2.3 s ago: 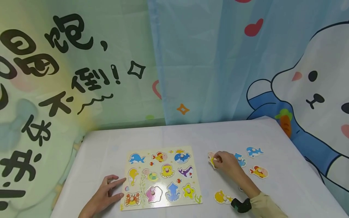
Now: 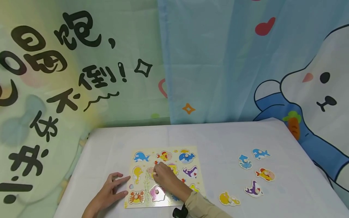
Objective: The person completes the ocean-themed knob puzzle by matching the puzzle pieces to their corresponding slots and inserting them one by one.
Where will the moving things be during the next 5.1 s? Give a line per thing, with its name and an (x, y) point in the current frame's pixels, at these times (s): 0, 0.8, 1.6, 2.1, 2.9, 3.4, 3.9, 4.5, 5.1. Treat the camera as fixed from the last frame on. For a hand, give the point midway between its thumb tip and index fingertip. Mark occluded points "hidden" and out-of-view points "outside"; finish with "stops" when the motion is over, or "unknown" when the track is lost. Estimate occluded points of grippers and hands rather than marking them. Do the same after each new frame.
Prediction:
blue squid puzzle piece: (245, 162) (245, 162) (245, 162) (243, 162) (243, 161) (193, 182) (175, 191) stops
right hand: (163, 172) (166, 174) (217, 169) (249, 159) (248, 159) (201, 179) (186, 188) stops

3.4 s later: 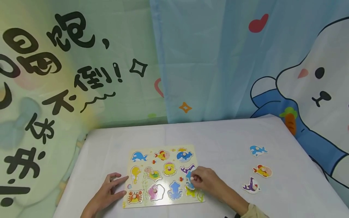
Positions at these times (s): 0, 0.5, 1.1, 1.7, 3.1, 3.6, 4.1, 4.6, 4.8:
blue squid puzzle piece: (190, 180) (173, 189) (173, 190) (172, 191) (175, 190) stops
purple whale puzzle piece: (251, 186) (251, 186) (251, 186) (251, 186) (250, 186) (250, 186) (210, 174) (188, 172) (186, 172)
right hand: (199, 177) (184, 186) (183, 188) (183, 188) (256, 183) (257, 185) (217, 174) (198, 172) (196, 172)

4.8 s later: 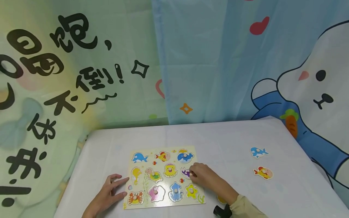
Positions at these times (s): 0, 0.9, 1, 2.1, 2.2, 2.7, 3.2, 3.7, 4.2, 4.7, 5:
yellow jellyfish puzzle piece: (221, 199) hidden hidden (224, 197) (224, 198) (224, 198) (219, 191) (174, 177) (137, 175) stops
right hand: (197, 173) (196, 172) (196, 172) (232, 197) (232, 196) (233, 196) (227, 192) (184, 180) (150, 172) (145, 171) (144, 171)

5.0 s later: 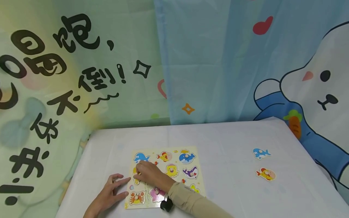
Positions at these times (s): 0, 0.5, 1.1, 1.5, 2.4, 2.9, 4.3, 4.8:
red and yellow fish puzzle piece: (266, 174) (266, 174) (266, 174) (266, 174) (264, 175) (263, 174) (179, 156) (164, 157)
right hand: (146, 172) (146, 173) (148, 175) (169, 177) (271, 175) (271, 171) (187, 154) (173, 154)

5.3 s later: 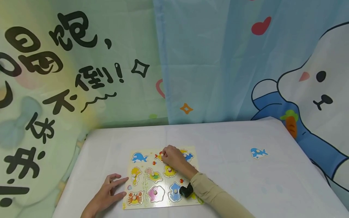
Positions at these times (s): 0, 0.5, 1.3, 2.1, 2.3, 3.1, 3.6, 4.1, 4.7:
blue dolphin puzzle piece: (258, 153) (258, 153) (258, 153) (258, 153) (258, 153) (255, 153) (255, 153) (247, 152) (237, 153)
right hand: (170, 155) (171, 155) (171, 155) (230, 145) (254, 146) (261, 150) (261, 150) (254, 149) (244, 150)

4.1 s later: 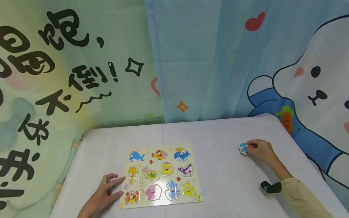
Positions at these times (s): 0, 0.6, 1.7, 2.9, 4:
blue dolphin puzzle piece: (244, 148) (233, 150) (198, 148) (153, 155) (132, 156)
right hand: (251, 145) (241, 146) (207, 146) (165, 153) (144, 155)

